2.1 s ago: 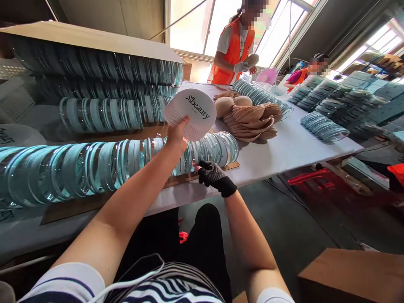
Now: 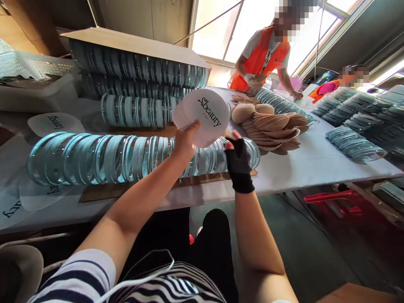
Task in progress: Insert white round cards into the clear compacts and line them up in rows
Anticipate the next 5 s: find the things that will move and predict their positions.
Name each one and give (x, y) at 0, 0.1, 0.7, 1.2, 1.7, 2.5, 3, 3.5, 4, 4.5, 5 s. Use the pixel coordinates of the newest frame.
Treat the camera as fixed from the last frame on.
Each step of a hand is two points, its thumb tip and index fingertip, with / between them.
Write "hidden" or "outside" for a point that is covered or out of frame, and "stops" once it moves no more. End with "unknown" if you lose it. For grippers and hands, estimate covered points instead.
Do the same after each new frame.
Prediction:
stack of white round cards: (202, 117) (201, 119) (181, 116) (179, 116) (176, 115) (153, 109) (150, 109) (151, 107) (172, 108) (161, 125) (131, 109)
white round card: hidden (210, 117) (206, 188) (187, 168) hidden hidden hidden hidden hidden hidden hidden
white round card: hidden hidden hidden hidden hidden (193, 176) (166, 161) hidden hidden hidden hidden
white round card: hidden hidden hidden hidden hidden hidden hidden hidden hidden (175, 125) (169, 189)
left hand: (201, 122)/(194, 119) (201, 123)/(195, 120) (179, 115)/(174, 108) (174, 117)/(170, 111) (173, 118)/(168, 112) (152, 110)/(146, 105) (146, 111)/(145, 107) (144, 111)/(146, 105) (167, 114)/(165, 110) (163, 132)/(157, 129) (121, 108)/(121, 102)

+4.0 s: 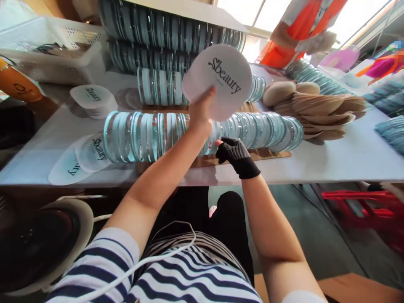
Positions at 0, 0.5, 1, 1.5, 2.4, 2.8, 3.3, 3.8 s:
stack of white round cards: (218, 82) (212, 100) (175, 80) (175, 83) (179, 81) (174, 88) (177, 88) hidden
white round card: hidden (231, 99) (213, 168) (196, 147) (199, 143) (194, 133) hidden hidden
left hand: (211, 88)/(208, 83) (215, 107)/(206, 103) (166, 78)/(165, 72) (169, 83)/(168, 79) (170, 84)/(169, 78) (153, 79)/(152, 80) (165, 83)/(169, 75) unknown
right hand: (219, 139)/(215, 142) (237, 121)/(251, 96) (230, 168)/(231, 151) (203, 146)/(206, 139) (210, 136)/(207, 139) (200, 139)/(198, 137) (199, 143)/(195, 145) (220, 109)/(224, 94)

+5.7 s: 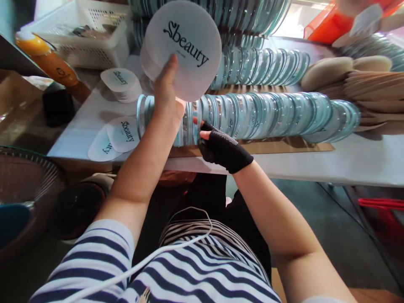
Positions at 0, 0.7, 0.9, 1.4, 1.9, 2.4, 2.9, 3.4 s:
stack of white round cards: (182, 51) (153, 34) (156, 48) (141, 50) (144, 51) (131, 50) (107, 125) (95, 132)
white round card: hidden (234, 30) (208, 147) (180, 133) hidden hidden hidden hidden
white round card: hidden hidden hidden hidden hidden (168, 53) (218, 104) (155, 134)
left hand: (175, 58)/(170, 46) (169, 52)/(166, 38) (150, 49)/(152, 41) (139, 56)/(147, 56) (147, 60)/(143, 58) (166, 68)/(159, 58) (113, 114)/(69, 95) (145, 100)/(148, 90)
right hand: (203, 132)/(194, 127) (238, 79)/(242, 54) (220, 157)/(225, 136) (188, 129)/(190, 129) (172, 144)/(170, 140) (190, 86)/(187, 49) (233, 116)/(241, 100) (161, 141)/(158, 115)

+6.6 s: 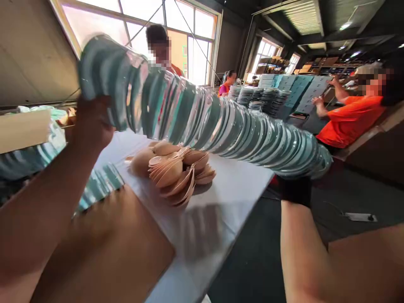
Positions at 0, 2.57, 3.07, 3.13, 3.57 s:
row of clear compacts: (205, 118) hidden (219, 209) stops
row of clear compacts: (95, 189) (4, 253) outside outside outside

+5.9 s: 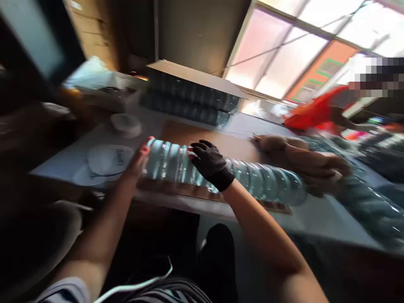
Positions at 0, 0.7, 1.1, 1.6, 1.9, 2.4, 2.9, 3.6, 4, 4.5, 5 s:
right hand: (189, 153)/(188, 149) (156, 141)/(155, 140) (146, 173)/(150, 173) (176, 142)/(180, 145) (173, 143)/(173, 143) (165, 189)/(166, 188) unknown

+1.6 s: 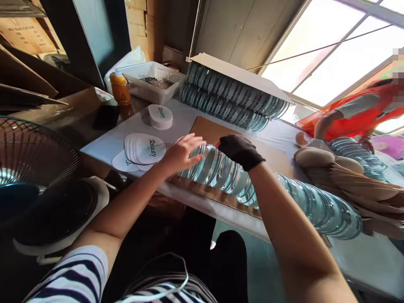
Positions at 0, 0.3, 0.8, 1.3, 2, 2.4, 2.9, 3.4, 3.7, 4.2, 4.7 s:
left hand: (200, 156)/(204, 143) (203, 158)/(207, 148) (203, 158)/(205, 148) (222, 173)/(230, 160) (219, 171)/(223, 159) (221, 172)/(224, 160) (237, 177)/(243, 163) (235, 179)/(240, 163) (237, 180)/(240, 164) (253, 195)/(260, 174) (256, 196)/(261, 177)
right hand: (217, 147)/(217, 150) (210, 146)/(209, 145) (197, 192)/(195, 190) unknown

